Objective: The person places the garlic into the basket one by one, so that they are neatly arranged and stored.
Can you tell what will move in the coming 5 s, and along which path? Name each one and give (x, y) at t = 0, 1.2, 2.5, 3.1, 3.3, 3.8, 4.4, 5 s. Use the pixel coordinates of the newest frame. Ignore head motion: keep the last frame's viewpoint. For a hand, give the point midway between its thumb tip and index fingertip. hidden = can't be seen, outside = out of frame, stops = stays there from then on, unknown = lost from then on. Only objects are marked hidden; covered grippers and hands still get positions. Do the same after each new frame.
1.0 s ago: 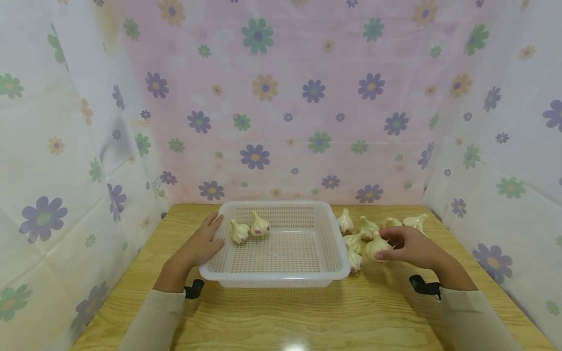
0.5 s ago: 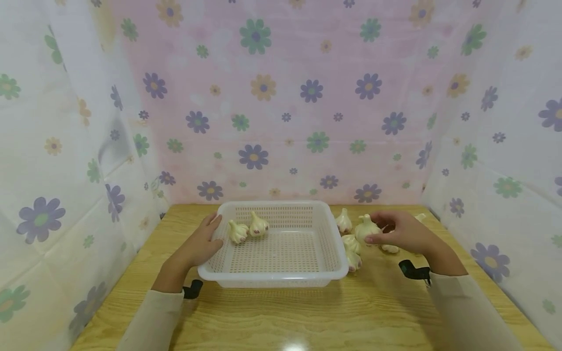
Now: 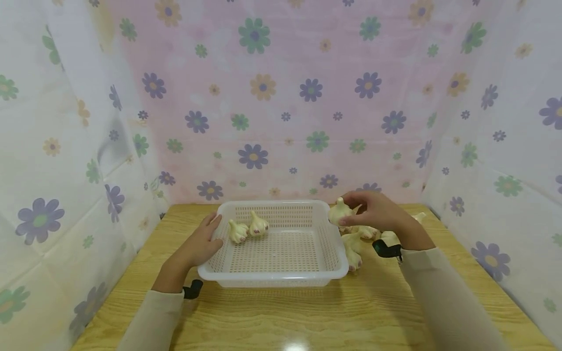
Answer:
white garlic bulb: (341, 214) (297, 210) (284, 226) (281, 228) stops
right hand: (345, 213) (301, 209) (289, 224) stops

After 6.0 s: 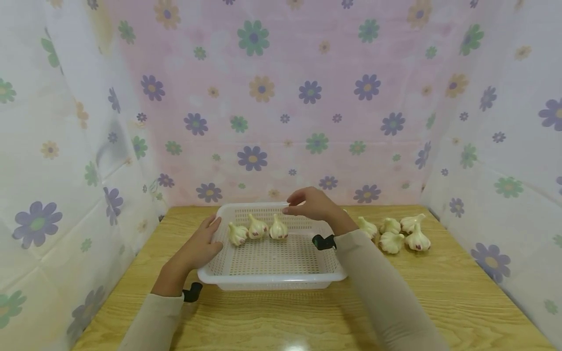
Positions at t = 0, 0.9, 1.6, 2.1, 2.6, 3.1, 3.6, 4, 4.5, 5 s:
right hand: (290, 208) (335, 214) (351, 229) (356, 242) (357, 253) (356, 255) (357, 262) (360, 265) stops

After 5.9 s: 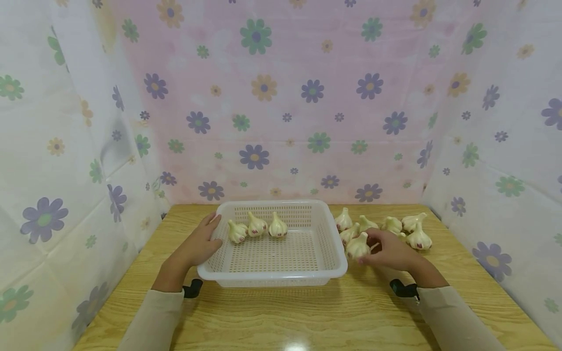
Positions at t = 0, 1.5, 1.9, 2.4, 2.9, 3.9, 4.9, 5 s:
white garlic bulb: (358, 249) (329, 208) (319, 206) (306, 204) (299, 212) (295, 225) (295, 232) (295, 232)
right hand: (369, 255) (332, 213) (323, 214) (309, 211) (306, 221) (305, 226) (299, 229) (298, 230)

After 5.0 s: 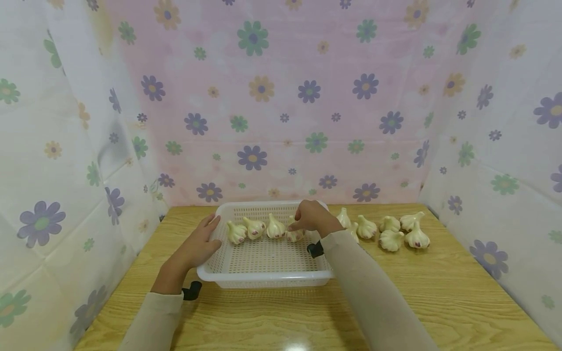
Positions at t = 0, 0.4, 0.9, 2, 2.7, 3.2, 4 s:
right hand: (297, 230) (297, 227) (293, 213) (332, 200) (380, 199) (419, 197) (428, 224)

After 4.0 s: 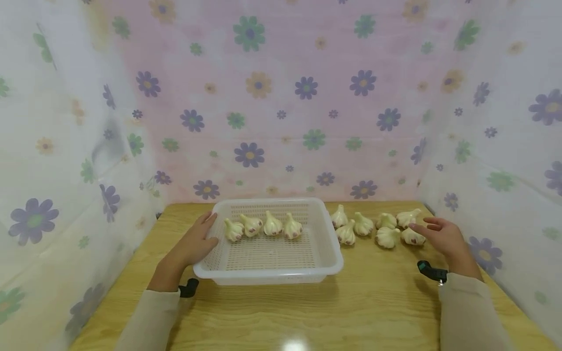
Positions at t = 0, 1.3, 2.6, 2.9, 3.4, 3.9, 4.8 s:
white garlic bulb: (414, 236) (413, 233) (417, 218) (410, 213) (390, 205) (362, 200) (311, 199)
right hand: (425, 222) (418, 233) (423, 216) (415, 208) (394, 202) (368, 198) (315, 201)

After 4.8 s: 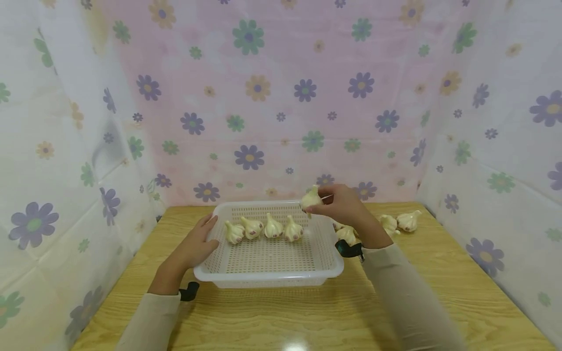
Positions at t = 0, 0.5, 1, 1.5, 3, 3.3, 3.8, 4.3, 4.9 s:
white garlic bulb: (312, 201) (291, 209) (272, 221) (254, 231) (233, 246) (231, 246) stops
right hand: (316, 202) (296, 212) (277, 220) (266, 236) (239, 245) stops

